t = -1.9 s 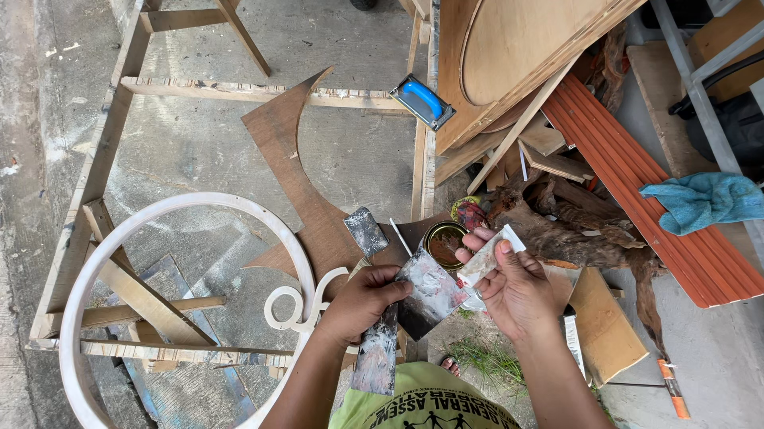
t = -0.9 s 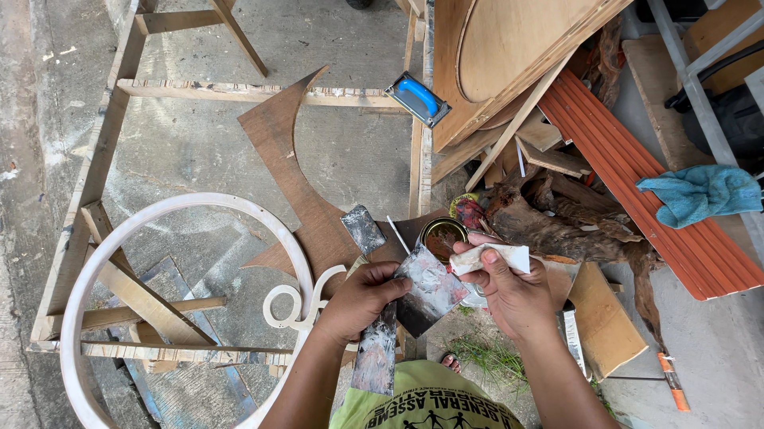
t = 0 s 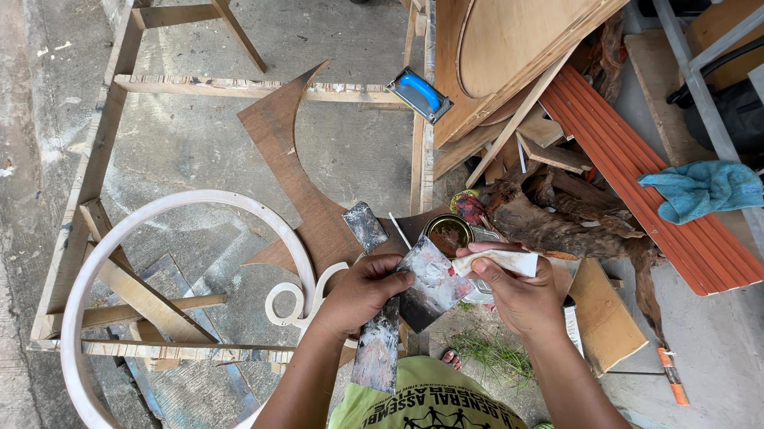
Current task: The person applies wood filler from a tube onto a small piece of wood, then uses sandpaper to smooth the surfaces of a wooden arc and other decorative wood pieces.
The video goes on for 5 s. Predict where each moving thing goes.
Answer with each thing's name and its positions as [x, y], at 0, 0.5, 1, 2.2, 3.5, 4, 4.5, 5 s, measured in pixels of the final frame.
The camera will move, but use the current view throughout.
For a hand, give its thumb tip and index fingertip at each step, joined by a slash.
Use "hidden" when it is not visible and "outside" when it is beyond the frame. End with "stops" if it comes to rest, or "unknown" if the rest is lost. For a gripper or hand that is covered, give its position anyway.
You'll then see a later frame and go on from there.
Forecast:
white filler tube: [497, 262] [494, 259] [493, 259] [491, 268] [479, 278] [486, 255] [465, 271] [418, 289]
paint-stained metal scraper: [430, 284] [431, 284] [434, 284] [443, 289] [439, 290] [422, 289] [385, 282] [357, 269]
paint-stained metal scraper: [377, 348] [378, 349] [380, 349] [392, 353] [390, 350] [370, 352] [328, 354] [317, 338]
left hand: [417, 276]/[419, 280] [417, 276]/[419, 280] [418, 275]/[423, 280] [427, 278]/[429, 286] [429, 279]/[430, 288] [405, 281]/[408, 287] [367, 283]/[371, 277] [344, 270]/[346, 270]
right hand: [473, 261]/[472, 245] [468, 258]/[471, 241] [469, 258]/[471, 245] [473, 258]/[465, 252] [476, 264]/[453, 255] [475, 259]/[469, 242] [486, 263]/[469, 258] [428, 306]/[433, 295]

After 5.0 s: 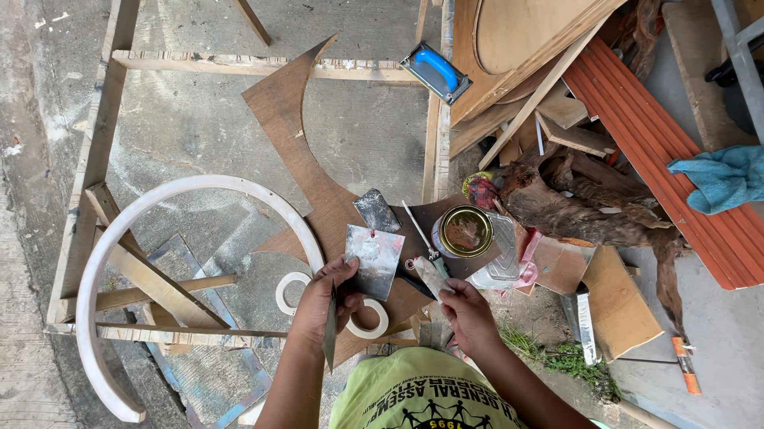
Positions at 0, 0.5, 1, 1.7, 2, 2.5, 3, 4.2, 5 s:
white filler tube: [431, 278] [400, 254] [379, 275] hidden hidden hidden hidden hidden [410, 251]
paint-stained metal scraper: [371, 261] [393, 285] [356, 297] [378, 302] [380, 298] [385, 293] [392, 293] [398, 291] [359, 268]
paint-stained metal scraper: [331, 332] [345, 342] [290, 345] [310, 344] [311, 341] [316, 334] [324, 332] [339, 333] [326, 324]
small white tube cap: hidden hidden hidden [405, 262] [407, 267] [412, 272] [414, 273] [419, 275] hidden
left hand: [357, 263]/[359, 262] [382, 285]/[384, 285] [343, 291]/[342, 293] [363, 296]/[365, 299] [365, 291]/[367, 295] [369, 288]/[374, 287] [377, 289]/[370, 289] [385, 285]/[383, 293] [347, 267]/[342, 277]
right hand: [441, 295]/[447, 283] [394, 303]/[400, 275] [412, 272]/[401, 255] [412, 268]/[413, 259] [412, 275]/[414, 268] [418, 281]/[409, 262] [418, 278]/[413, 270] [424, 280]/[416, 277] [428, 270]/[430, 267]

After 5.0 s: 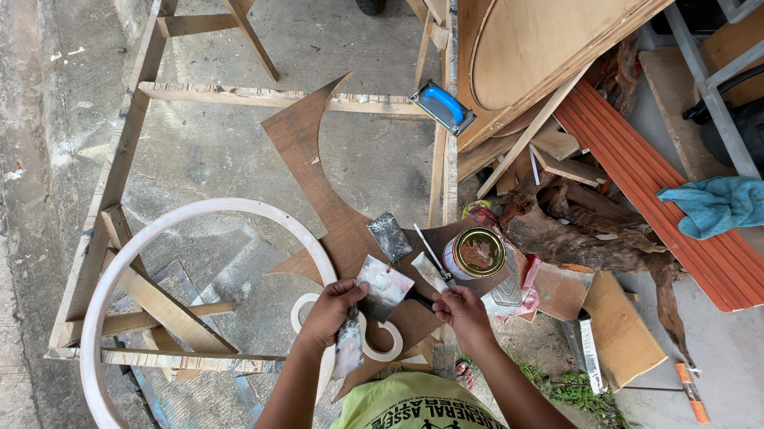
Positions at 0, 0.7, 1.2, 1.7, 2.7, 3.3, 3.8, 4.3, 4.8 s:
paint-stained metal scraper: [381, 288] [375, 258] [387, 274] [378, 282] [398, 311] [399, 315] [402, 308] [404, 287] [424, 294]
paint-stained metal scraper: [349, 344] [406, 319] [454, 283] [456, 281] [430, 293] [434, 301] [441, 307] [467, 293] [460, 296]
left hand: [369, 287]/[364, 297] [363, 267]/[363, 291] [374, 273]/[381, 284] [359, 282]/[358, 260] [399, 276]/[404, 283] [405, 283]/[407, 284] [410, 278]/[411, 281] [395, 267]/[394, 271] [418, 284]/[416, 272]
right hand: [444, 292]/[445, 289] [396, 346]/[390, 337] [468, 294]/[462, 264] [467, 291]/[473, 263] [440, 285]/[436, 272] [438, 298]/[432, 268] [449, 299]/[436, 277] [473, 307]/[476, 294] [475, 324]/[453, 308]

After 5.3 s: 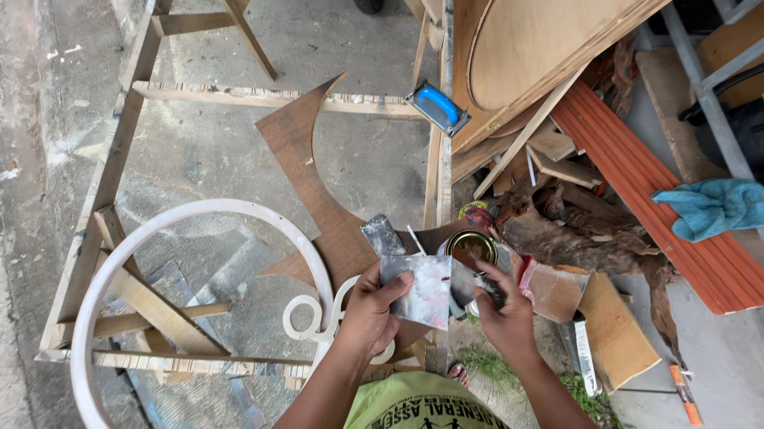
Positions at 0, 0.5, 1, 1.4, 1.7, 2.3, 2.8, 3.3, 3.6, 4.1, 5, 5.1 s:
paint-stained metal scraper: [417, 290] [419, 297] [406, 301] [408, 306] [408, 308] [405, 308] [407, 312] [401, 313] [396, 312] [376, 306] [380, 309] [384, 310]
paint-stained metal scraper: [475, 284] [479, 295] [443, 306] [455, 304] [459, 295] [458, 297] [457, 300] [453, 303] [444, 302] [424, 297] [424, 300] [430, 297]
left hand: [411, 277]/[408, 270] [415, 286]/[416, 287] [401, 287]/[395, 289] [403, 293]/[401, 290] [406, 295]/[403, 288] [406, 296]/[401, 288] [407, 300]/[403, 293] [400, 302]/[395, 293] [393, 303]/[389, 296] [372, 295]/[370, 286] [380, 301]/[378, 293] [381, 300]/[378, 291]
right hand: [475, 295]/[479, 266] [491, 293]/[483, 275] [477, 323]/[451, 309] [480, 331]/[432, 324] [490, 322]/[440, 319] [496, 325]/[441, 325] [487, 329]/[439, 323] [478, 327]/[432, 330] [471, 331]/[422, 327] [453, 318]/[405, 317] [453, 323]/[407, 322] [461, 319]/[412, 314]

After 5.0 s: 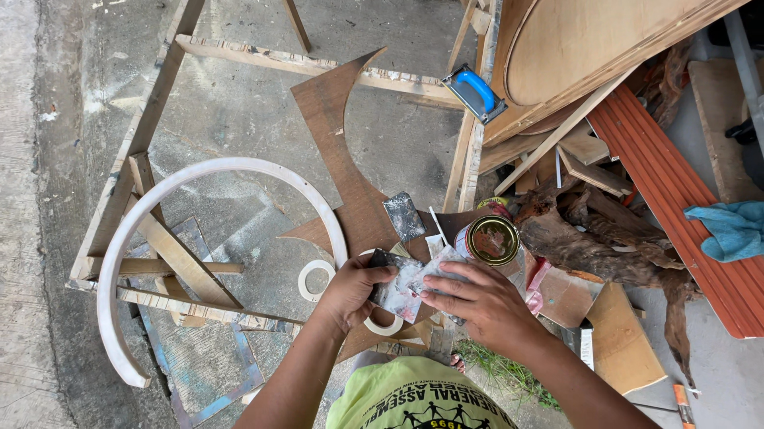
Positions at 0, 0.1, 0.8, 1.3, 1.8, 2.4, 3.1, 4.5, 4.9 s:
paint-stained metal scraper: [398, 284] [401, 285] [409, 275] [411, 278] [410, 265] [419, 264] [421, 274] [412, 265] [418, 268]
paint-stained metal scraper: [444, 279] [450, 277] [471, 271] [454, 274] [450, 294] [457, 277] [467, 251] [498, 265] [463, 265]
left hand: [399, 276]/[397, 268] [399, 274]/[398, 266] [409, 273]/[411, 277] [412, 272]/[417, 271] [404, 259]/[405, 261] [417, 258]/[412, 244] [413, 266]/[409, 247] [404, 255]/[399, 252] [416, 262]/[410, 250]
right hand: [469, 305]/[425, 297] [477, 303]/[431, 290] [480, 278]/[470, 265] [460, 267]/[450, 258] [460, 289]/[444, 278] [488, 305]/[448, 289] [506, 283]/[459, 256] [506, 277]/[508, 265] [489, 297]/[461, 279]

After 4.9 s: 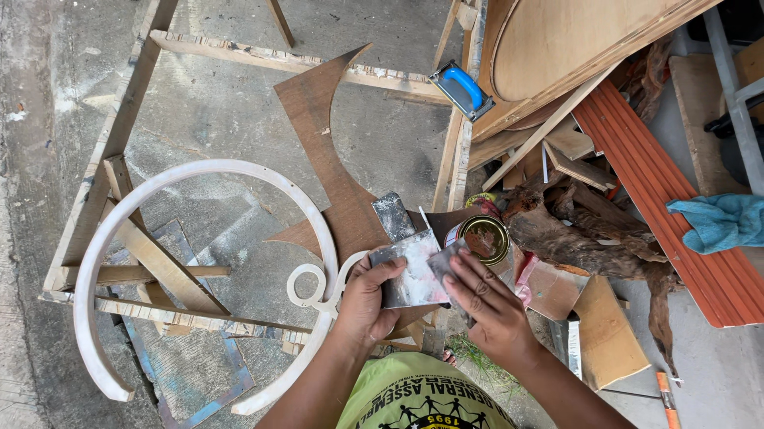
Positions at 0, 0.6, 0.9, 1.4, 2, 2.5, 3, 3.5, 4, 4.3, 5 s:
paint-stained metal scraper: [454, 268] [505, 266] [482, 279] [452, 282] [462, 285] [466, 290] [470, 279] [475, 286] [466, 287] [472, 290] [462, 289]
left hand: [406, 266]/[400, 253] [409, 272]/[409, 261] [411, 278]/[415, 269] [405, 263]/[392, 269] [406, 271]/[395, 270] [402, 271]/[392, 264] [410, 271]/[403, 264] stops
right hand: [480, 299]/[452, 282] [511, 267]/[503, 252] [486, 273]/[474, 263] [495, 304]/[447, 284] [499, 307]/[440, 288] [503, 311]/[445, 295] [510, 298]/[447, 282] [514, 302]/[455, 292] [502, 310]/[444, 292] [506, 308]/[454, 298] [490, 312]/[444, 294]

